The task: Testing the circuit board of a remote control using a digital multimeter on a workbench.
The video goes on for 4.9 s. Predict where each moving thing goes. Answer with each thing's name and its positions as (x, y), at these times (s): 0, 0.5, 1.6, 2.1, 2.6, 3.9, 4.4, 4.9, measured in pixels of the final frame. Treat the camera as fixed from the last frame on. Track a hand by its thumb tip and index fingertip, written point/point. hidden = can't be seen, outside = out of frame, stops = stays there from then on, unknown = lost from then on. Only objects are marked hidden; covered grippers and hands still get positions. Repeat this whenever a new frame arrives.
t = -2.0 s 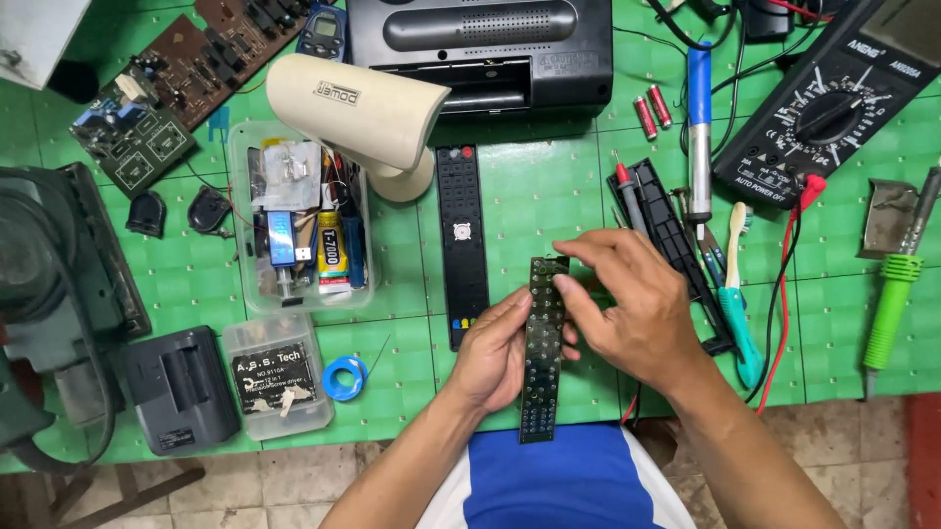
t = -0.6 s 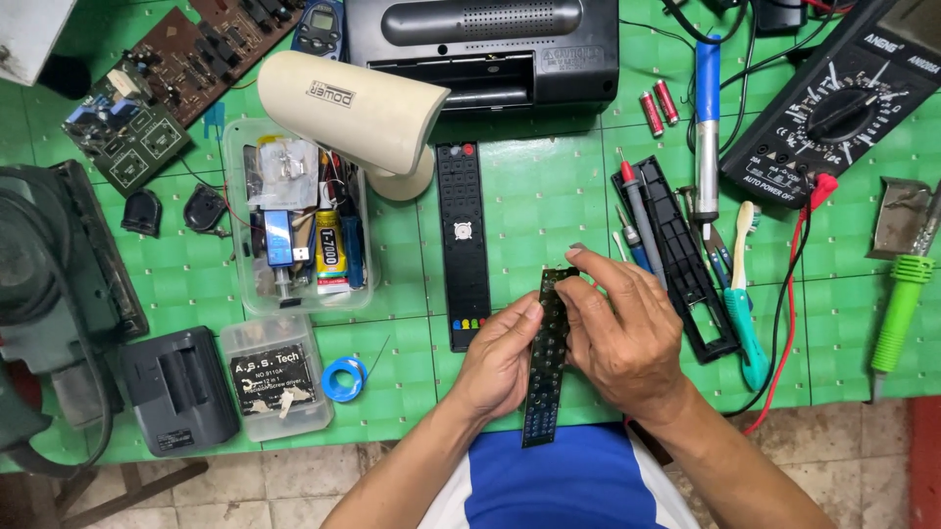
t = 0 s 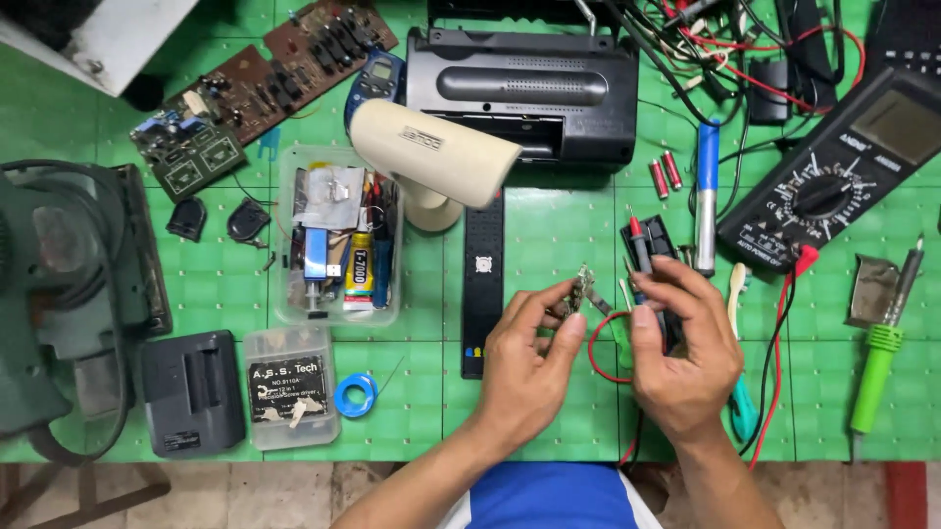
long green remote circuit board: (566, 304) (564, 306) (562, 314) (540, 364) (539, 365) (562, 379) stops
left hand: (577, 320)/(575, 283) (581, 308)/(549, 275) (577, 318)/(549, 278) (548, 312)/(557, 288) (535, 303)/(553, 288) (546, 331)/(562, 312) stops
right hand: (646, 305)/(644, 285) (623, 314)/(607, 292) (602, 314)/(586, 292) (613, 315)/(598, 294) (606, 326)/(577, 301) (585, 302)/(585, 285) (581, 308)/(578, 305) (577, 312)/(575, 315)

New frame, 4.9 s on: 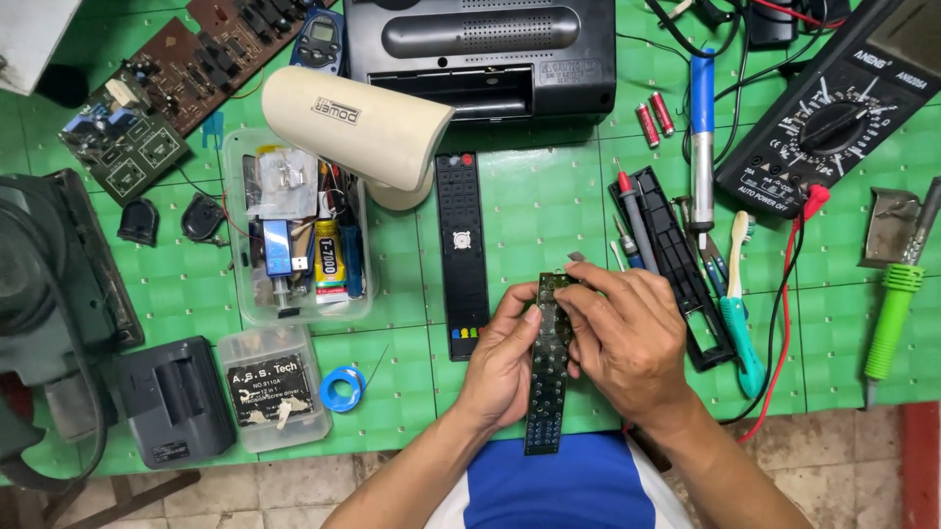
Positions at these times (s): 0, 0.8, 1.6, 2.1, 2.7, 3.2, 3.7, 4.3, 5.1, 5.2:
right hand: (561, 289)/(559, 292) (565, 302)/(561, 306) (591, 297)/(599, 274) (579, 289)/(575, 285) (579, 305)/(574, 305) (577, 311)/(570, 311) (576, 316)/(572, 316) stops

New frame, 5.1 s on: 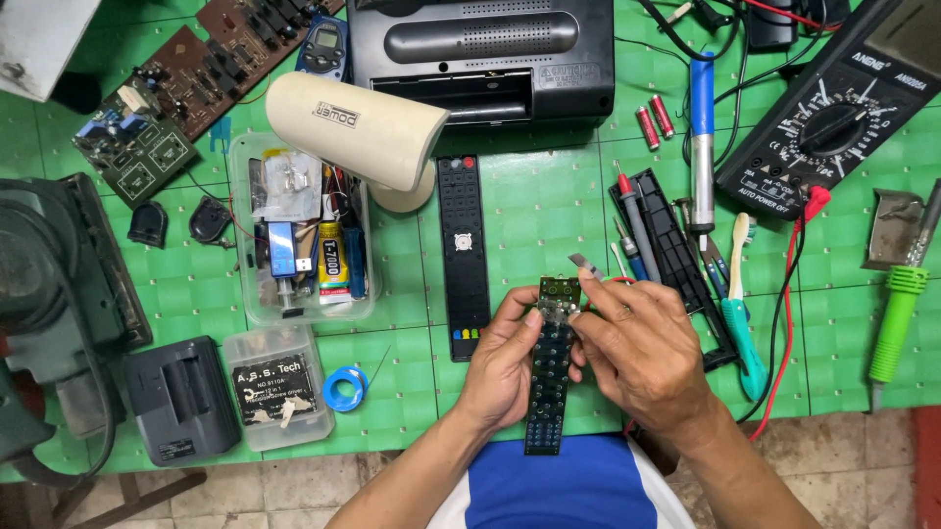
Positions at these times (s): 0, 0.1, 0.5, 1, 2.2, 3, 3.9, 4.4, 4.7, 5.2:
left hand: (538, 315)/(555, 299) (539, 315)/(556, 300) (538, 317)/(555, 301) (537, 318)/(554, 301) (537, 316)/(548, 295) (528, 312)/(538, 290) (516, 303)/(514, 262) (536, 309)/(540, 270) (535, 311)/(542, 283) (530, 311)/(535, 286)
right hand: (576, 318)/(570, 320) (577, 319)/(571, 321) (575, 323)/(571, 326) (576, 326)/(569, 327) (578, 359)/(575, 327) (598, 332)/(613, 313) (557, 349)/(562, 324) (648, 274)/(666, 266) (653, 241)/(678, 226) (638, 246)/(665, 233)

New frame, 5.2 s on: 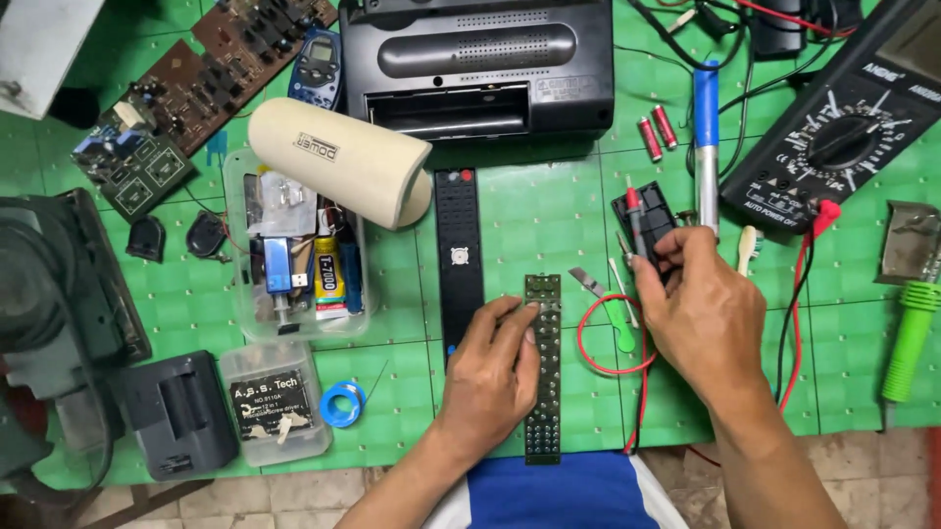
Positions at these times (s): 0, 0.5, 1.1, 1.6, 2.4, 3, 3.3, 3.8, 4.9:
red and grey multimeter probe: (640, 238) (659, 317) (563, 431) (449, 356) (459, 311) (459, 316) (464, 315) stops
black multimeter probe: hidden hidden (633, 455) (694, 344) (605, 312) (597, 315) (595, 312) (593, 312) (601, 301)
left hand: (527, 331)/(533, 306) (532, 323)/(536, 300) (568, 427)/(573, 386) (497, 325)/(503, 306) (500, 293)/(508, 276) (495, 298)/(503, 289) (499, 300)/(507, 292) stops
right hand: (640, 264)/(668, 252) (674, 347)/(672, 323) (593, 445)/(572, 430) (676, 380)/(697, 344) (579, 311)/(576, 292) (568, 312)/(565, 296) (567, 313)/(566, 295) (564, 314)/(563, 294) (586, 304)/(572, 287)

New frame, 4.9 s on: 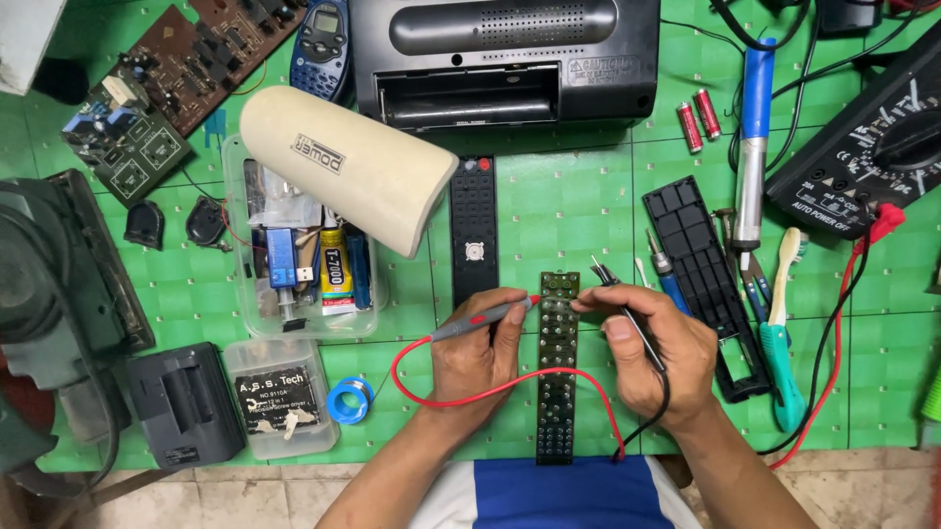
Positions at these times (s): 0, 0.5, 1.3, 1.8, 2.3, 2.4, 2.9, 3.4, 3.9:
right hand: (610, 312)/(594, 292) (602, 284)/(597, 275) (588, 284)/(579, 285) (589, 281)/(578, 284) (611, 280)/(599, 285) (611, 280)/(600, 287) (614, 276)/(603, 287) (616, 273)/(605, 285) (589, 283)/(582, 282)

